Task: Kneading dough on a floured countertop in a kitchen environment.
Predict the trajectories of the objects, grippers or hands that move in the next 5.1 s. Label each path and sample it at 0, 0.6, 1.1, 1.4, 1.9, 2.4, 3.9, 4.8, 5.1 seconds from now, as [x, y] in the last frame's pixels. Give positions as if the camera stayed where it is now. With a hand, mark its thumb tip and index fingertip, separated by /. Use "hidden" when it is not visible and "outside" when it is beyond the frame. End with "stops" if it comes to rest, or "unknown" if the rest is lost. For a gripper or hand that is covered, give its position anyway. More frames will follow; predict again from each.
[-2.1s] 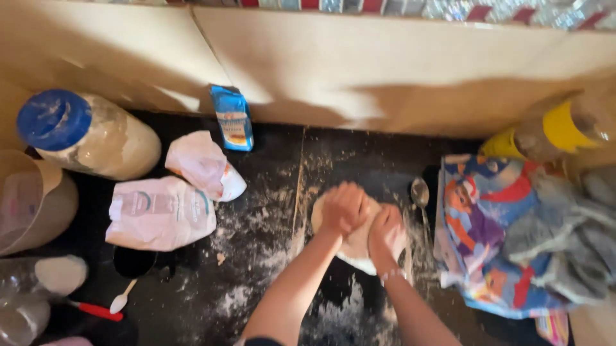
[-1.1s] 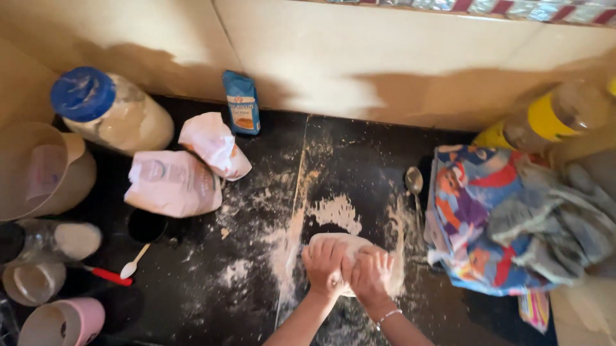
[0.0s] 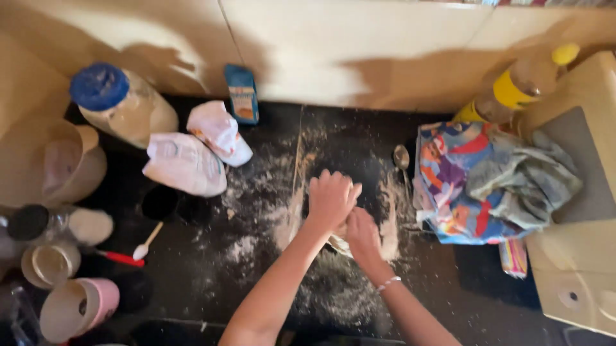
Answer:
pale ball of dough: [340, 229] [343, 204] [335, 208] [334, 232] [343, 223] [343, 192] [337, 262] [335, 234] [340, 247]
left hand: [362, 192]/[349, 199] [336, 172]/[337, 177] [361, 145]/[345, 172] [354, 202]/[347, 214] [354, 206]/[350, 209] [338, 149]/[344, 153] [343, 266]/[322, 235] [325, 243]/[324, 206] [337, 242]/[336, 241]
right hand: [350, 218]/[346, 217] [357, 179]/[351, 182] [357, 197]/[356, 206] [351, 206]/[347, 208] [356, 222]/[356, 232] [355, 167]/[352, 160] [344, 236]/[354, 238] [344, 231]/[358, 214] [340, 239]/[346, 229]

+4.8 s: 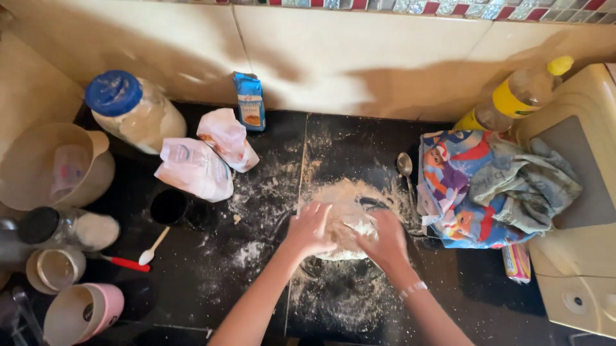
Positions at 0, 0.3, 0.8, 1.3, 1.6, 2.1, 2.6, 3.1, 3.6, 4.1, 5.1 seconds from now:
pale ball of dough: [345, 234] [350, 247] [351, 206] [347, 216] [344, 228] [356, 201] [346, 228] [349, 203] [346, 212] [342, 202] [356, 214]
left hand: [335, 242]/[334, 206] [346, 242]/[345, 241] [346, 182]/[346, 183] [348, 182]/[345, 201] [350, 226]/[344, 237] [356, 168]/[346, 174] [359, 249]/[333, 223] [353, 244]/[337, 226] [360, 253]/[346, 215] [361, 251]/[346, 212] [360, 256]/[348, 229]
right hand: [354, 231]/[368, 214] [349, 239]/[355, 229] [360, 192]/[358, 183] [357, 193]/[354, 203] [357, 233]/[353, 241] [369, 166]/[374, 166] [348, 192]/[356, 211] [338, 141]/[348, 147] [329, 199]/[336, 213] [321, 156]/[328, 167] [325, 215]/[343, 222]

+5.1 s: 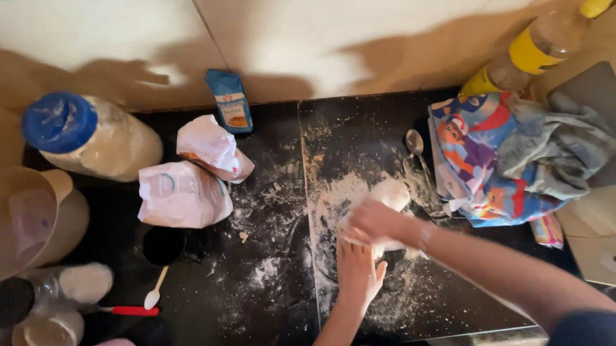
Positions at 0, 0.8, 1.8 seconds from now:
left hand: [388, 262]/[368, 234] [380, 260]/[367, 241] [373, 275]/[361, 266]
right hand: [344, 229]/[364, 232] [324, 230]/[347, 230] [356, 252]/[378, 258]

